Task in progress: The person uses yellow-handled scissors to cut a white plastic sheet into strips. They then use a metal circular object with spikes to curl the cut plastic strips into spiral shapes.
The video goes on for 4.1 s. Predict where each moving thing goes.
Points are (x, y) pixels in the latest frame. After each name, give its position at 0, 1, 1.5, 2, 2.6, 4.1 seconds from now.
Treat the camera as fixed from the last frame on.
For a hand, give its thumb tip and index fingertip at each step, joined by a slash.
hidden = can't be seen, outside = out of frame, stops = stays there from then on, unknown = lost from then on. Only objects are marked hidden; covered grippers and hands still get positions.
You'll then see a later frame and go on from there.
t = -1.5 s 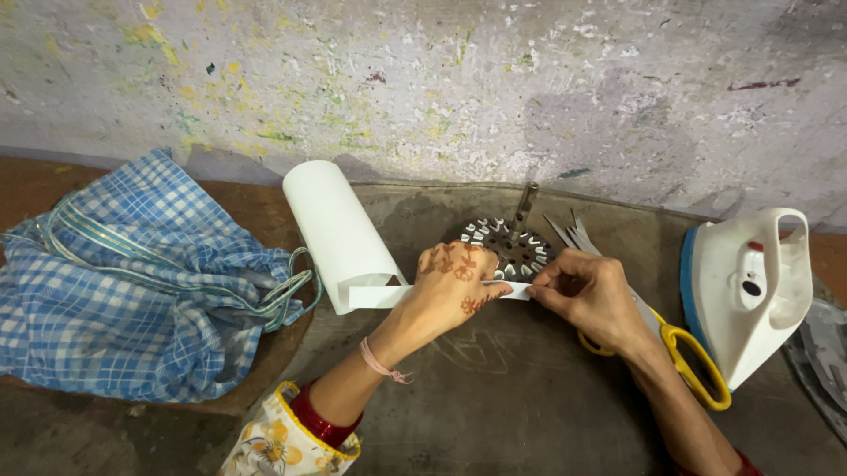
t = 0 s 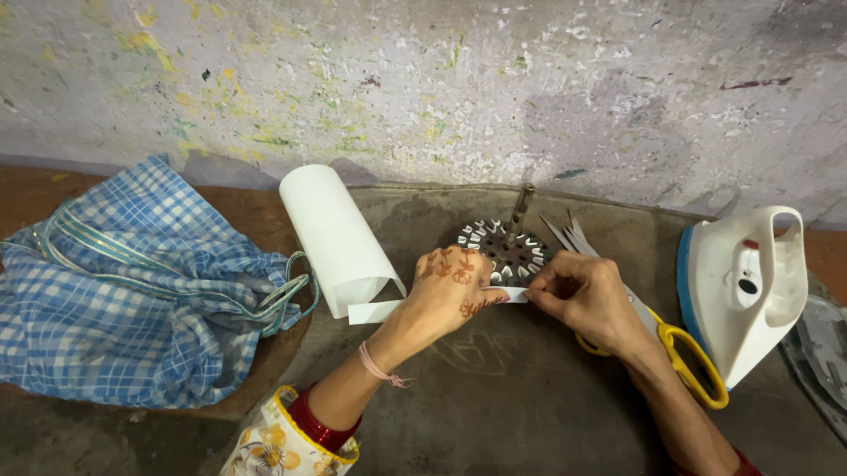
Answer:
white plastic strip: (397, 309) (395, 309) (395, 308) (399, 301) (506, 285) (503, 245)
left hand: (509, 297)/(478, 288) (509, 296)/(478, 288) (510, 294)/(480, 287) (510, 287)/(497, 273) (510, 291)/(491, 283) (516, 249)/(495, 246)
right hand: (532, 292)/(540, 289) (533, 292)/(539, 287) (533, 292)/(539, 287) (536, 285)/(541, 280) (537, 276)/(540, 275) (521, 222)/(523, 212)

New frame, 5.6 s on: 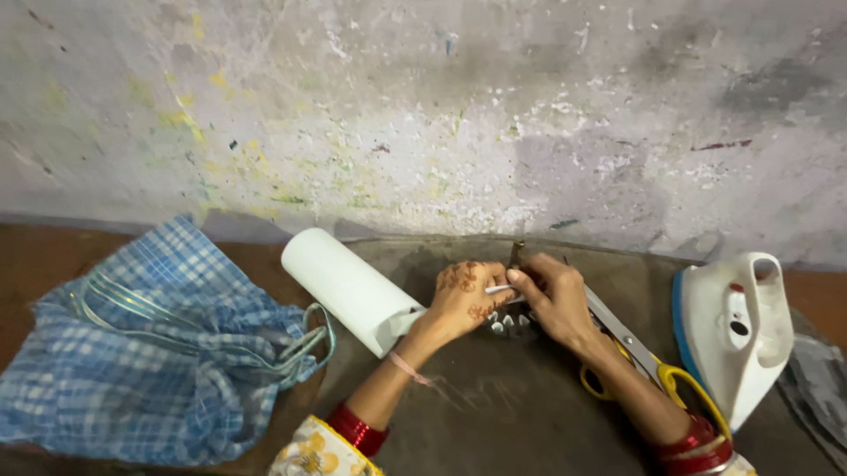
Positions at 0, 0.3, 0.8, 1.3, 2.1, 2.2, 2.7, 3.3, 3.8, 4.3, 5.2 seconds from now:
white plastic strip: (496, 290) (494, 288) (498, 286) (495, 284) (491, 286) (491, 286) (492, 291) (510, 297) (502, 299) (504, 289) (513, 314)
left hand: (513, 290)/(500, 285) (513, 288)/(499, 282) (517, 289)/(503, 285) (511, 286)/(502, 276) (509, 287)/(493, 283) (508, 287)/(492, 283) (510, 287)/(495, 283) (509, 292)/(497, 288) (509, 292)/(498, 288) (505, 288)/(498, 286) (517, 316)/(507, 307)
right hand: (513, 273)/(523, 271) (511, 272)/(519, 268) (517, 274)/(524, 270) (512, 269)/(520, 266) (507, 270)/(513, 265) (506, 271)/(512, 266) (510, 270)/(517, 268) (527, 269)/(523, 266) (528, 279)/(523, 262) (546, 278)/(548, 267) (646, 403)/(674, 378)

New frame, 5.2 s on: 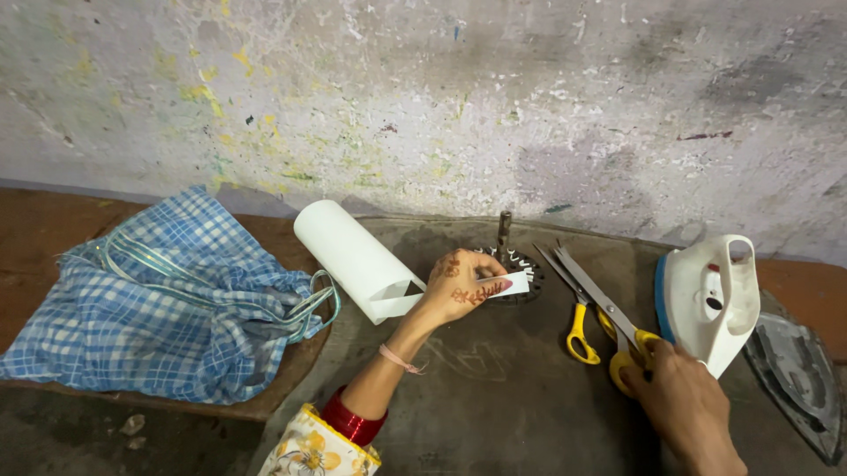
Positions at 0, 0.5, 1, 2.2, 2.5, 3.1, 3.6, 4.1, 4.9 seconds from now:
white plastic strip: (506, 284) (516, 272) (522, 297) (524, 182) (491, 152) (493, 146) (509, 133) (519, 140) (520, 145)
large yellow-handled scissors: (625, 325) (640, 287) (597, 239) (603, 218) (572, 225) (538, 292) (537, 294) stops
left hand: (509, 286)/(501, 278) (520, 273)/(512, 262) (527, 301)/(526, 283) (544, 254)/(541, 242) (509, 222)/(512, 221) (511, 220)/(506, 200) (518, 226)/(508, 194) (522, 231)/(513, 192) (523, 235)/(516, 196)
right hand: (624, 370)/(651, 349) (618, 343)/(625, 322) (556, 289)/(563, 267) (550, 261)/(567, 256) (539, 282)/(544, 272) (532, 352)/(519, 345) (545, 363)/(523, 358) (552, 367)/(521, 357) (553, 372)/(522, 360)

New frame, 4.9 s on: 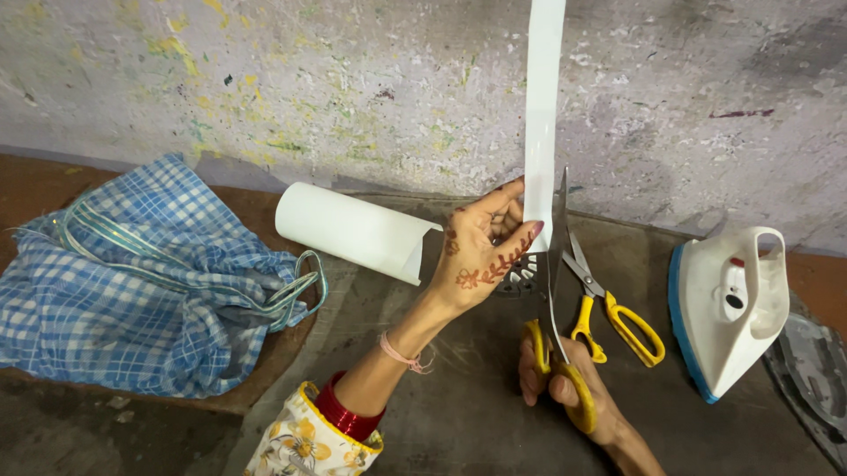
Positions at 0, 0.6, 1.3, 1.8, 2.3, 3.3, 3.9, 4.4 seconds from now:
left hand: (538, 227)/(531, 182) (540, 228)/(539, 186) (536, 222)/(534, 174) (534, 223)/(530, 172) (539, 229)/(536, 179) (539, 230)/(525, 158) (540, 228)/(527, 160) (539, 222)/(530, 172)
right hand: (565, 389)/(526, 365) (563, 388)/(526, 363) (563, 389)/(525, 361) (557, 391)/(526, 370) (559, 391)/(525, 367) (551, 389)/(535, 372) (537, 384)/(534, 373) (528, 380)/(531, 377)

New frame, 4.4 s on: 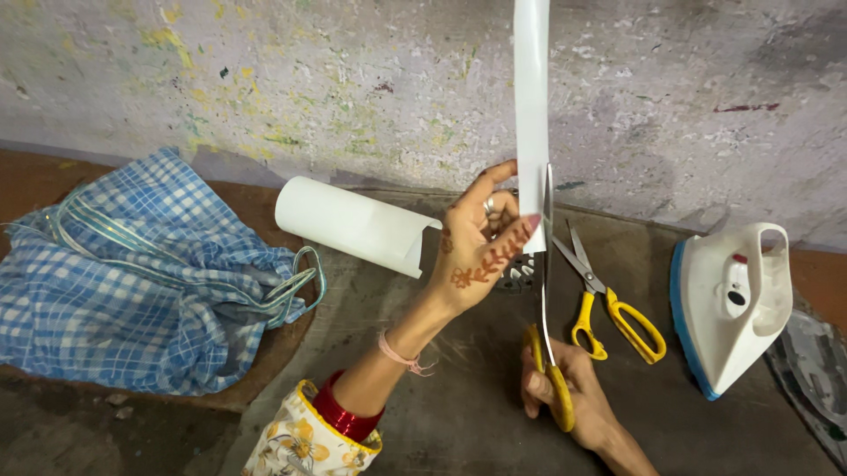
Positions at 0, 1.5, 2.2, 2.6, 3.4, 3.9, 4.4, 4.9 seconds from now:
white plastic strip: (532, 124) (545, 139) (546, 161) (545, 166) (533, 168) (541, 194) stops
left hand: (538, 218)/(529, 168) (541, 220)/(535, 237) (537, 218)/(539, 228) (541, 223)/(536, 242) (532, 209)/(533, 228) (538, 223)/(538, 239) stops
right hand: (526, 378)/(530, 375) (531, 383)/(531, 378) (538, 385)/(532, 376) (538, 386)/(533, 379) (522, 381)/(534, 381) (539, 392)/(534, 378) (534, 389)/(532, 379) (526, 379)/(532, 379)

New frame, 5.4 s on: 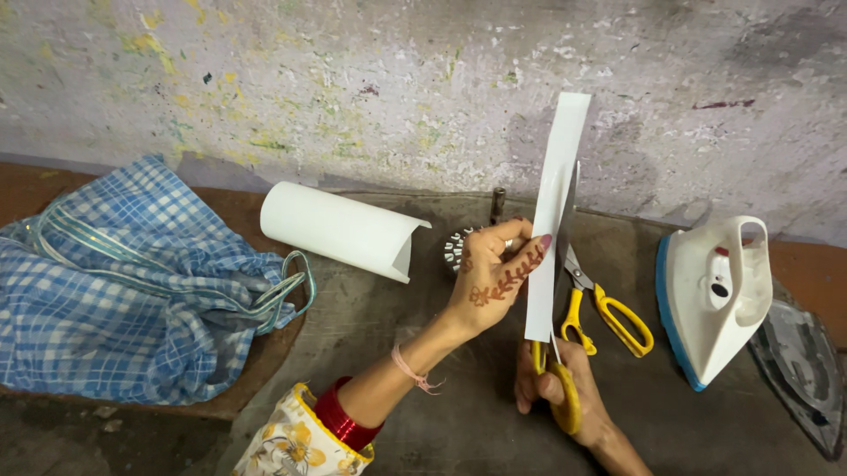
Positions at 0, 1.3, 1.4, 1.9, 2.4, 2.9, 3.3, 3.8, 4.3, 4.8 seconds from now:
white plastic strip: (549, 216) (536, 235) (536, 235) (536, 239) (535, 240) (551, 256) (550, 254) (526, 257) (540, 266) (539, 266)
left hand: (546, 241)/(543, 258) (533, 225)/(533, 243) (533, 225)/(534, 242) (535, 225)/(536, 246) (536, 230)/(536, 249) (550, 245)/(547, 266) (551, 245)/(546, 266) (524, 220)/(521, 244) (540, 232)/(541, 253) (539, 232)/(542, 252)
right hand: (551, 387)/(530, 375) (535, 384)/(528, 380) (535, 386)/(527, 380) (533, 381)/(524, 379) (527, 378)/(522, 376) (543, 383)/(524, 371) (537, 378)/(525, 371) (522, 383)/(521, 380) (541, 390)/(524, 384) (529, 382)/(525, 382)

